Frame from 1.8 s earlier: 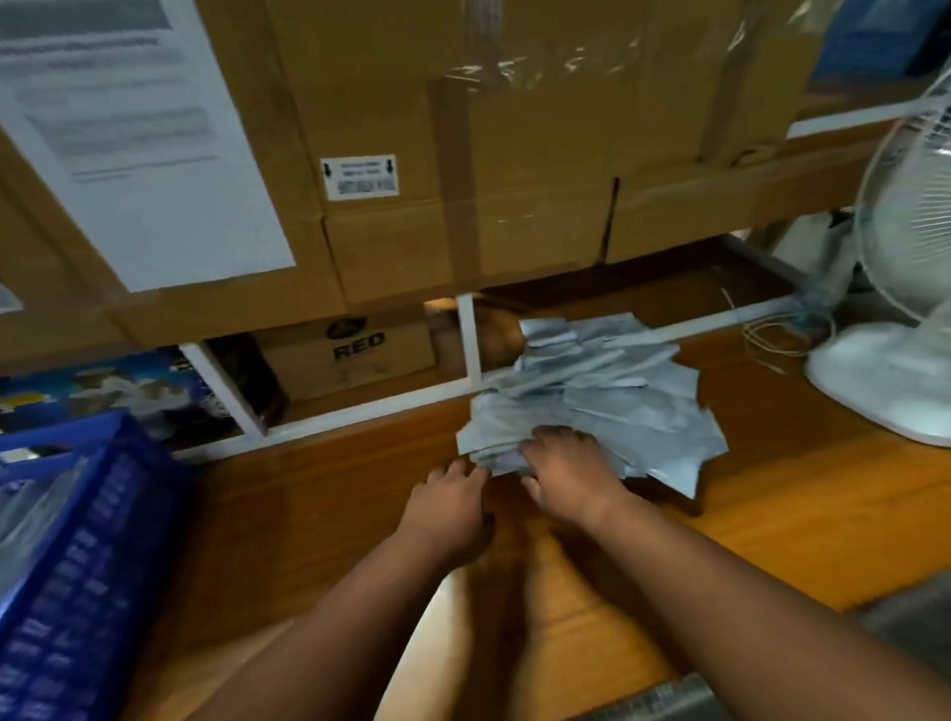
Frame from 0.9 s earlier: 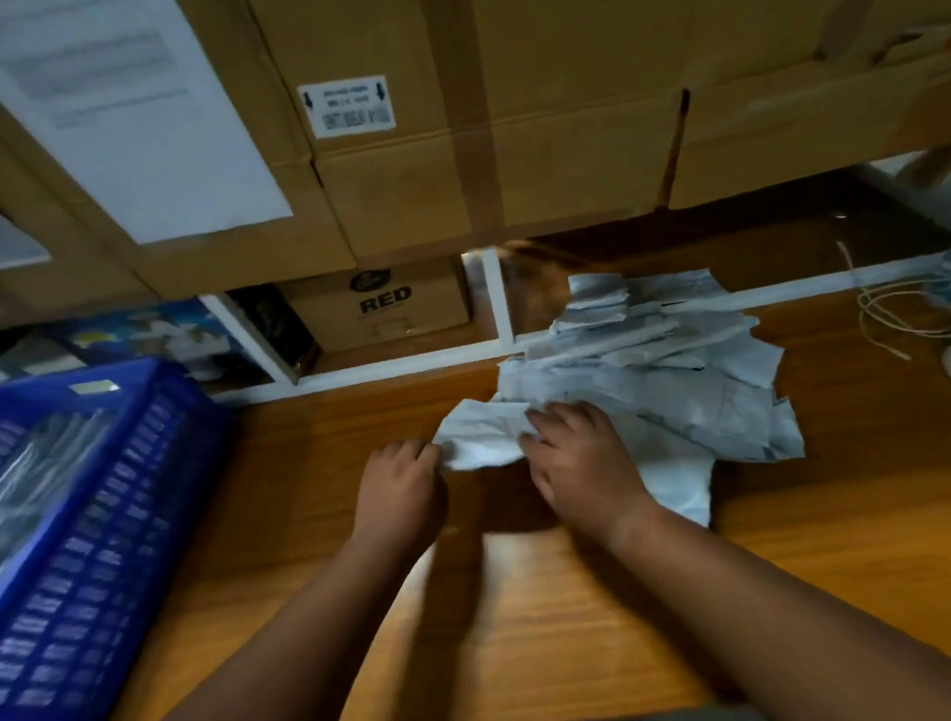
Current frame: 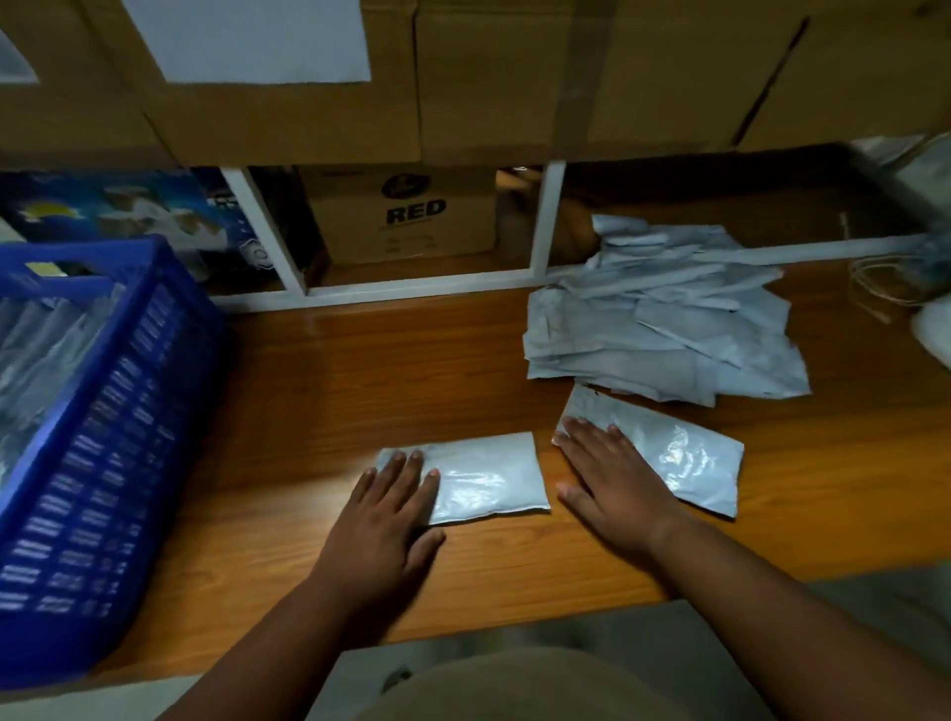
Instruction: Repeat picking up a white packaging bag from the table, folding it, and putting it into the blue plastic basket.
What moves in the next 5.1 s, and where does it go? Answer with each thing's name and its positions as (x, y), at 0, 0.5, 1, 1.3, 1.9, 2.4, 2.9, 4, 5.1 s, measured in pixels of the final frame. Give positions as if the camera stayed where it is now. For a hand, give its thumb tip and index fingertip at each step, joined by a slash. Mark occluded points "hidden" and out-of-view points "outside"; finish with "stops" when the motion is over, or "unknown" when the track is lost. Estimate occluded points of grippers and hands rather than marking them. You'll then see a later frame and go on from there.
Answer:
white packaging bag: (464, 479) (447, 510) (438, 517) (443, 513) (439, 511) (437, 513) (436, 514) (425, 510) outside
left hand: (439, 525)/(434, 468) (436, 559)/(428, 500) (464, 500)/(460, 452) (470, 499)/(460, 447) (465, 502)/(449, 455) (431, 520)/(423, 463) (426, 520)/(419, 459) (354, 503)/(341, 493) outside
right hand: (560, 479)/(560, 428) (456, 503)/(459, 450) (470, 496)/(470, 443) (470, 498)/(469, 441) (457, 499)/(462, 438) (433, 510)/(435, 453) (431, 511)/(433, 452) (413, 498)/(418, 478) outside

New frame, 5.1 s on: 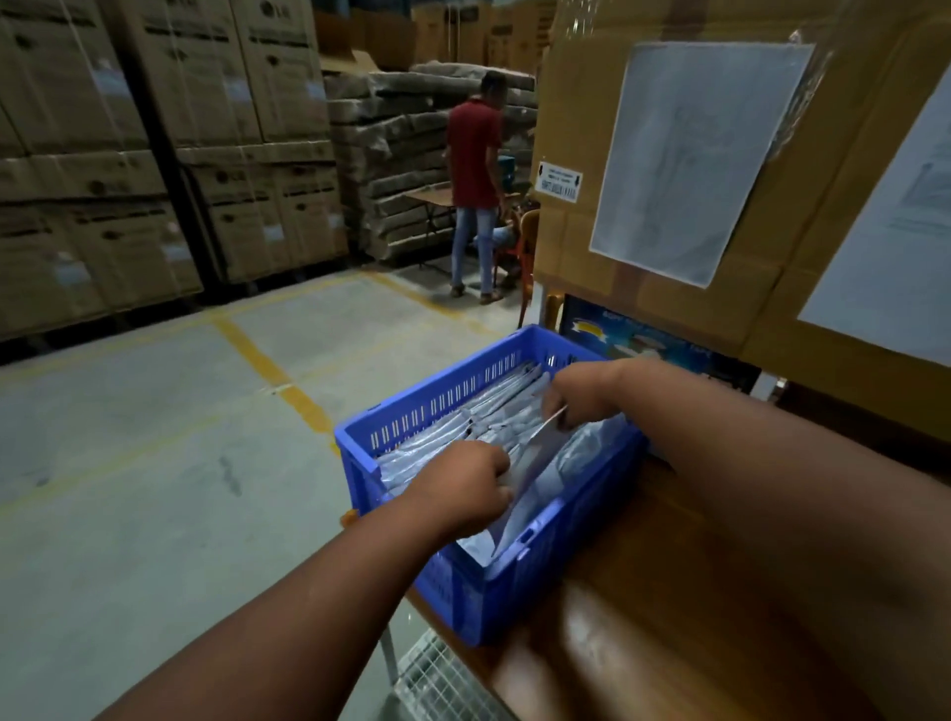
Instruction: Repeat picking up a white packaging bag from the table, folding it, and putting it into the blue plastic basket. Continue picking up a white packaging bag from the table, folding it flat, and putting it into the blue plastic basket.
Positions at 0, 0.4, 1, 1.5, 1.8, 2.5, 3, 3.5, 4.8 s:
white packaging bag: (528, 476) (522, 501) (529, 503) hidden hidden hidden hidden hidden hidden
left hand: (497, 490)/(478, 487) (476, 545)/(470, 525) (484, 548)/(485, 539) (541, 499)/(543, 480) (713, 485)/(713, 473) outside outside outside outside/(777, 712)
right hand: (573, 424)/(563, 431) (558, 472)/(549, 479) (566, 488)/(560, 489) (554, 475)/(558, 470) (726, 492)/(722, 487) outside outside outside outside/(795, 708)

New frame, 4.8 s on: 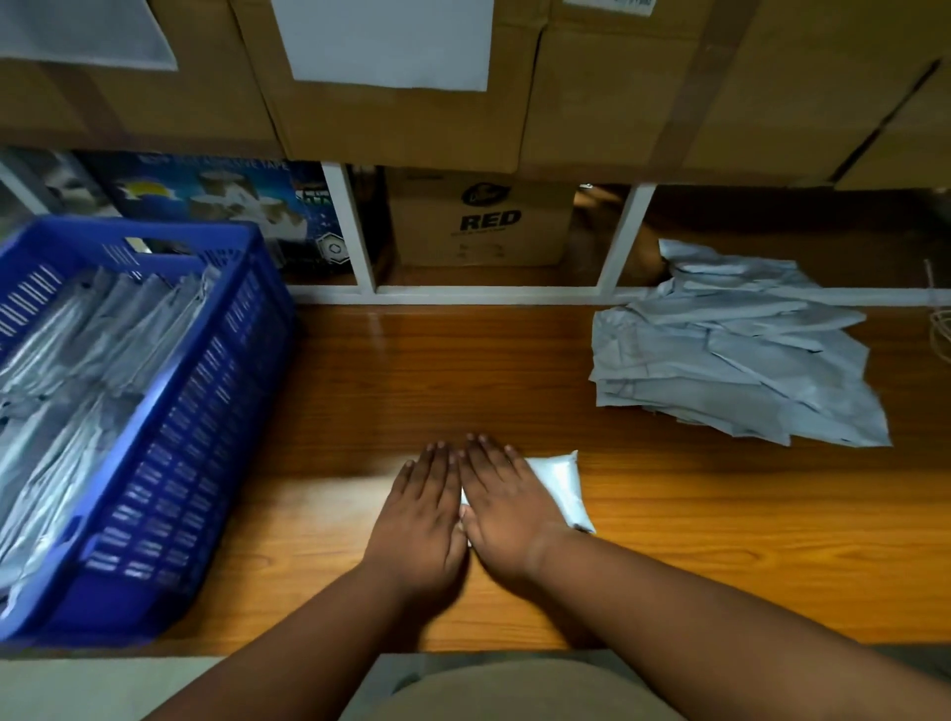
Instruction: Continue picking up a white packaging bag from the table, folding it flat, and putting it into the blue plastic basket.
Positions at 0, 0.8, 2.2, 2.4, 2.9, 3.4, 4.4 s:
white packaging bag: (502, 495) (500, 502) (492, 502) (497, 502) (469, 478) (84, 359) (133, 486)
left hand: (461, 518)/(453, 462) (517, 503)/(501, 454) (487, 506)/(462, 447) (495, 509)/(467, 450) (426, 470)/(422, 457) outside (61, 582)/(53, 569)
right hand: (463, 502)/(463, 449) (512, 502)/(508, 446) (500, 500)/(509, 442) (500, 506)/(507, 450) (500, 463)/(496, 448) (168, 271)/(169, 279) (172, 424)/(157, 410)

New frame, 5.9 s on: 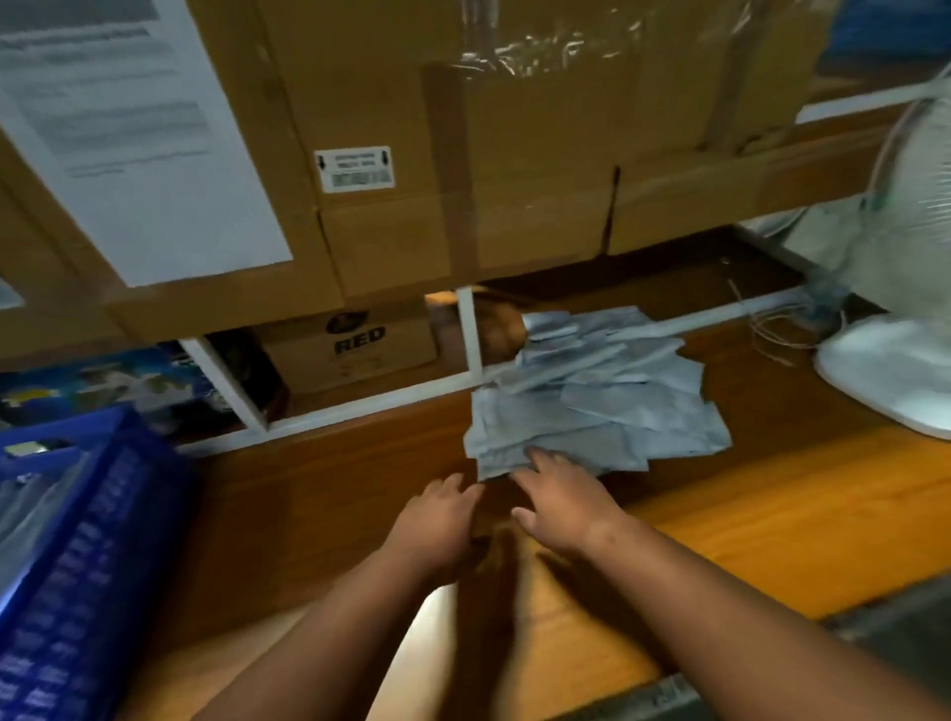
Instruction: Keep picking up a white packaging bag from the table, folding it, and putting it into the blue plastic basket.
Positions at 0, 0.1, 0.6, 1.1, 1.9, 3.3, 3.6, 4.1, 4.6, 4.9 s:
white packaging bag: (557, 452) (557, 452) (572, 439) (512, 454) (402, 587) (416, 596) stops
left hand: (489, 540)/(486, 485) (514, 518)/(510, 472) (521, 469)/(526, 439) (477, 534)/(466, 497) (387, 618)/(371, 575) (435, 607)/(420, 562) (456, 622)/(436, 550) (461, 623)/(437, 552) (430, 608)/(418, 551) (420, 613)/(412, 555)
right hand: (509, 507)/(511, 469) (543, 487)/(547, 462) (579, 470)/(570, 446) (526, 504)/(515, 457) (427, 595)/(435, 583) (439, 564)/(445, 514) (448, 585)/(442, 533) (444, 595)/(442, 536) (422, 589)/(422, 534) (421, 595)/(421, 543)

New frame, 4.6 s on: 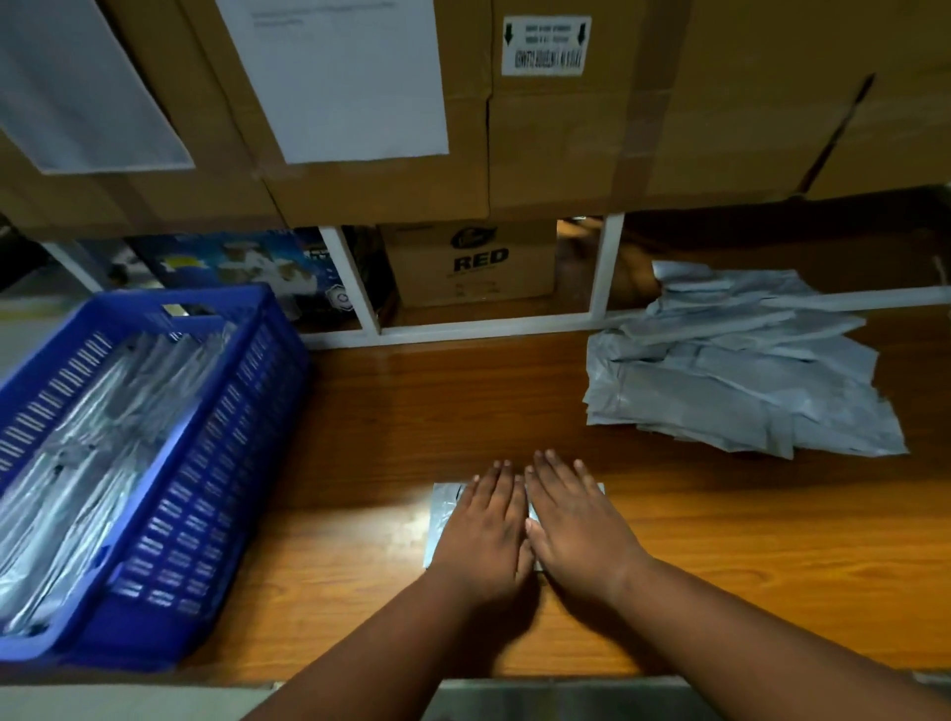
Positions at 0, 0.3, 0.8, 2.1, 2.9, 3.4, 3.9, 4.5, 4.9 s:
white packaging bag: (516, 525) (516, 525) (516, 524) (502, 526) (439, 492) (142, 424) (73, 511) (142, 508) (158, 532)
left hand: (530, 538)/(520, 482) (517, 540)/(513, 484) (517, 539)/(511, 482) (485, 543)/(469, 474) (391, 478)/(389, 475) (45, 466)/outside (7, 587)/outside (120, 584)/(64, 587) (74, 624)/(51, 623)
right hand: (526, 519)/(528, 466) (520, 524)/(522, 475) (517, 524)/(519, 470) (512, 535)/(509, 473) (471, 478)/(472, 468) (207, 335)/(201, 344) (122, 410)/(126, 422) (178, 455)/(185, 456) (204, 464)/(201, 453)

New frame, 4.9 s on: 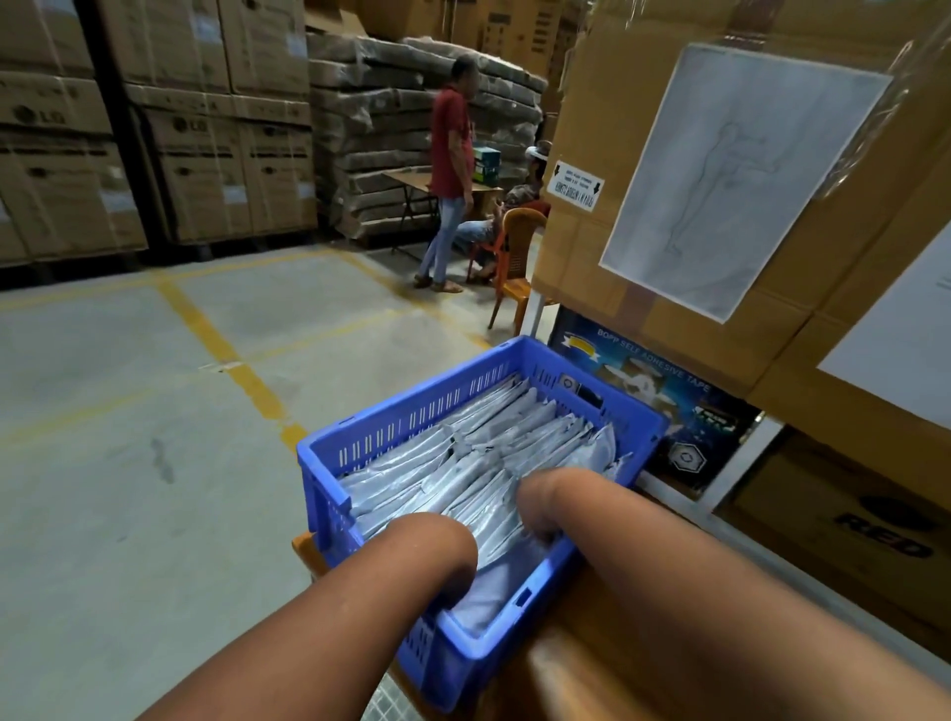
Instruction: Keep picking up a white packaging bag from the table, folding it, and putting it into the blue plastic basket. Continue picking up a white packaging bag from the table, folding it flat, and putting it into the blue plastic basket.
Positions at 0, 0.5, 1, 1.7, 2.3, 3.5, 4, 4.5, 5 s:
left hand: (424, 602)/(425, 593) (477, 586)/(455, 548) (825, 663)/(812, 635) outside outside outside outside outside outside
right hand: (550, 537)/(545, 521) (546, 511)/(529, 507) (798, 675)/(774, 630) outside outside outside outside outside outside

